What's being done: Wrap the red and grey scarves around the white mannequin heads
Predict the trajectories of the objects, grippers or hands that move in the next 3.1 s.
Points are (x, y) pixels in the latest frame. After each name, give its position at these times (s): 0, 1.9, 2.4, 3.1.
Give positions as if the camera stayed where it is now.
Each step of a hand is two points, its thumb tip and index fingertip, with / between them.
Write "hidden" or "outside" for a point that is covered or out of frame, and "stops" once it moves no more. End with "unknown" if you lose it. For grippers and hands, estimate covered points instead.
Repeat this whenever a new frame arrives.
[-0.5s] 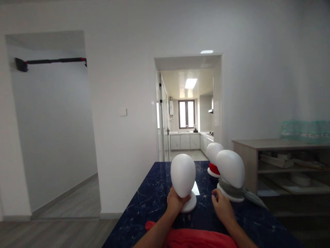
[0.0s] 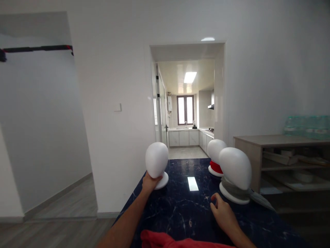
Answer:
left hand: (161, 177)/(152, 170) outside (169, 203)/(171, 207) (168, 203)/(170, 206)
right hand: (214, 204)/(212, 202) (239, 191)/(239, 189) (239, 192)/(245, 186) (240, 192)/(244, 193)

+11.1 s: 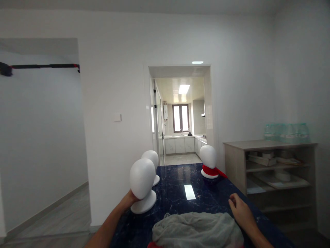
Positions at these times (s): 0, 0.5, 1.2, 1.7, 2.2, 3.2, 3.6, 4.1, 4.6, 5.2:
white mannequin head: (208, 159) (208, 159) (208, 159) (208, 159) (208, 159) (208, 159) (209, 159) (210, 160) (209, 159) (205, 166)
coral red scarf: (154, 245) (154, 245) (154, 245) (154, 245) (155, 231) (176, 194) (173, 191) stops
grey scarf: (197, 231) (197, 231) (197, 231) (203, 231) (197, 221) (164, 182) (164, 188) stops
bright red scarf: (211, 171) (211, 171) (211, 171) (211, 171) (211, 171) (210, 170) (210, 171) (211, 171) (209, 170) (207, 177)
right hand: (230, 199)/(230, 200) (231, 199)/(230, 200) (230, 200)/(230, 200) (225, 190)/(226, 190) (217, 177)/(219, 173) (212, 175)/(215, 168) (214, 175)/(216, 171) (216, 176)/(217, 173) (211, 172)/(215, 170) (211, 178)/(210, 179)

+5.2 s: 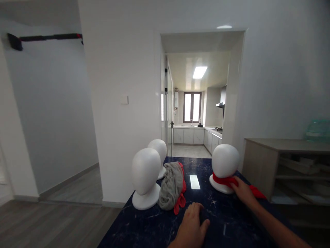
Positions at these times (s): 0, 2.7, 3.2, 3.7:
white mannequin head: (225, 165) (211, 215) (211, 215) hidden
bright red scarf: (227, 181) outside outside outside
left hand: (207, 224)/(205, 210) outside/(191, 224) unknown

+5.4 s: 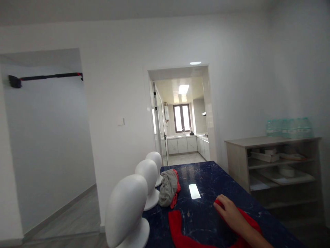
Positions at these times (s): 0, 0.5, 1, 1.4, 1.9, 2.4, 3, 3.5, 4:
bright red scarf: (206, 242) (202, 205) (220, 190) (179, 198) (176, 185) (177, 183) (169, 185) stops
right hand: (214, 202)/(218, 208) (189, 157)/(194, 169) (252, 136)/(252, 141) (221, 219)/(223, 223) (192, 217)/(193, 218) (195, 210)/(195, 211) (199, 199)/(200, 205) (218, 193)/(218, 198) (214, 197)/(213, 201)

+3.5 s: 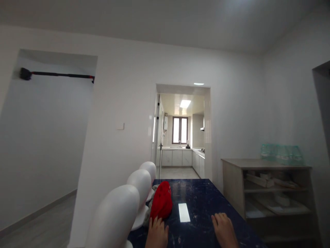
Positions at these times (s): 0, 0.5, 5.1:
white mannequin head: (114, 224) (114, 224) (184, 207)
left hand: (166, 227)/(167, 225) (179, 245)/(182, 235) (187, 228)/(183, 209)
right hand: (213, 218)/(213, 223) (208, 222)/(208, 227) (208, 222)/(208, 223)

